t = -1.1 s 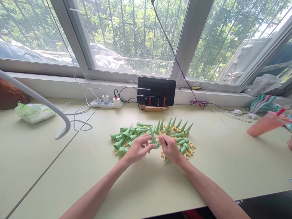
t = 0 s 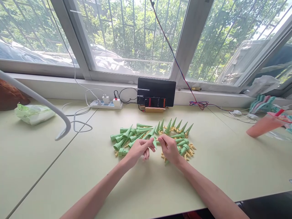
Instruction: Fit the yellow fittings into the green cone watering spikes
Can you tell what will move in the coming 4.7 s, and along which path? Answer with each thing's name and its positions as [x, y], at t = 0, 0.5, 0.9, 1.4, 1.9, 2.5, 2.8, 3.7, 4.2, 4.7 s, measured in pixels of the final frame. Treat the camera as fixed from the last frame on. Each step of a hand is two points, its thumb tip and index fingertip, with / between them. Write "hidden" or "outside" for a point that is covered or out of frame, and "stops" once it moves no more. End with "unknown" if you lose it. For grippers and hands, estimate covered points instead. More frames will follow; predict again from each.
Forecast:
green cone watering spike: [155, 143] [155, 146] [155, 141] [156, 137] [154, 143] [154, 140] [154, 140] [153, 140] [154, 142] [156, 146]
left hand: [154, 139]/[155, 151] [158, 146]/[151, 149] [156, 145]/[156, 144] [153, 138]/[153, 144] [153, 137]/[157, 151] [156, 142]/[150, 150] [156, 145]/[152, 149] [153, 136]/[154, 153] [154, 138]/[156, 153] [158, 144]/[154, 151]

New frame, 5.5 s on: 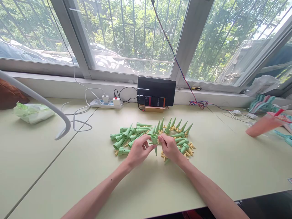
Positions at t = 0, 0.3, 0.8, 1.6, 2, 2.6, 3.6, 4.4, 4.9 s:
left hand: [157, 144]/[152, 144] [156, 145]/[152, 144] [156, 145]/[152, 145] [156, 145]/[152, 145] [156, 144]/[154, 143] [154, 143]/[156, 139] [155, 143]/[156, 140] [150, 133]/[153, 152] [154, 136]/[155, 149]

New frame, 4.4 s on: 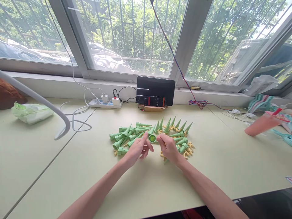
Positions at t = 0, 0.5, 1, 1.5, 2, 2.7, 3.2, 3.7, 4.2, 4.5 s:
green cone watering spike: [152, 137] [152, 142] [153, 139] [153, 139] [153, 137] [153, 144] stops
left hand: [149, 133]/[152, 152] [153, 136]/[154, 149] [156, 143]/[150, 151] [155, 145]/[155, 146] [154, 141]/[153, 136] [154, 138]/[152, 152] [155, 141]/[152, 151] [157, 144]/[151, 149] [157, 145]/[150, 148] [156, 146]/[151, 147]

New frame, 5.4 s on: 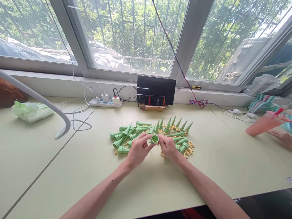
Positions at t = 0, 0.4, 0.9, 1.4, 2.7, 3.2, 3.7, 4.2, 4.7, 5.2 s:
green cone watering spike: [155, 140] [156, 136] [153, 142] [154, 143] [154, 138] [155, 140] [155, 139] [156, 136] [155, 145] [155, 146]
yellow valve fitting: [159, 141] [160, 137] [157, 141] [157, 140] [157, 141] [158, 140] [157, 138] [160, 135] [156, 140] [157, 141]
left hand: [155, 143]/[156, 139] [154, 141]/[154, 137] [153, 136]/[155, 150] [155, 139]/[153, 149] [156, 145]/[152, 147] [154, 144]/[157, 141] [153, 143]/[158, 138] [152, 138]/[150, 148] [155, 139]/[151, 152] [156, 143]/[149, 151]

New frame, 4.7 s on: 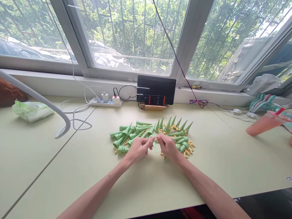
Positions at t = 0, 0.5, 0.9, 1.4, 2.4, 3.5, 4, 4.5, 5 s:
green cone watering spike: [155, 145] [155, 146] [154, 144] [153, 142] [154, 137] [151, 136] [150, 138] [150, 140] [151, 142]
left hand: [155, 139]/[151, 151] [156, 142]/[149, 150] [157, 143]/[150, 149] [156, 143]/[150, 149] [155, 142]/[156, 144] [152, 141]/[148, 146] [152, 137]/[149, 147] stops
right hand: [158, 137]/[162, 145] [158, 137]/[163, 144] [158, 136]/[162, 144] [157, 136]/[161, 145] [156, 133]/[161, 144] [153, 139]/[155, 145] [152, 141]/[156, 146] [151, 143]/[154, 146] [150, 145]/[156, 147]

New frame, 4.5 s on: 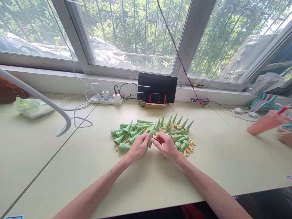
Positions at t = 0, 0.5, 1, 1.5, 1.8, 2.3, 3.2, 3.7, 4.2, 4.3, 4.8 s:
green cone watering spike: [151, 137] [151, 139] [151, 139] [152, 139] [152, 139] [152, 139] [152, 139] [151, 135] [150, 137] [150, 137] [149, 149]
yellow valve fitting: [155, 137] [155, 138] [155, 137] [155, 138] [155, 138] [155, 139] [155, 138] [154, 137] [154, 136] [155, 137] [153, 145]
left hand: [153, 133]/[150, 146] [154, 134]/[151, 146] [154, 134]/[150, 146] [153, 133]/[151, 144] [153, 134]/[153, 143] [153, 134]/[153, 144] [153, 133]/[151, 143] [152, 133]/[152, 136] [154, 136]/[151, 130] [154, 137]/[151, 131] [151, 141]/[152, 140]
right hand: [152, 141]/[155, 143] [151, 143]/[157, 145] [152, 142]/[155, 138] [152, 141]/[152, 139] [152, 141]/[153, 139] [152, 141]/[153, 140] [151, 143]/[152, 137] [157, 137]/[155, 135] [157, 134]/[155, 133] [159, 132]/[157, 131] [168, 126]/[166, 126]

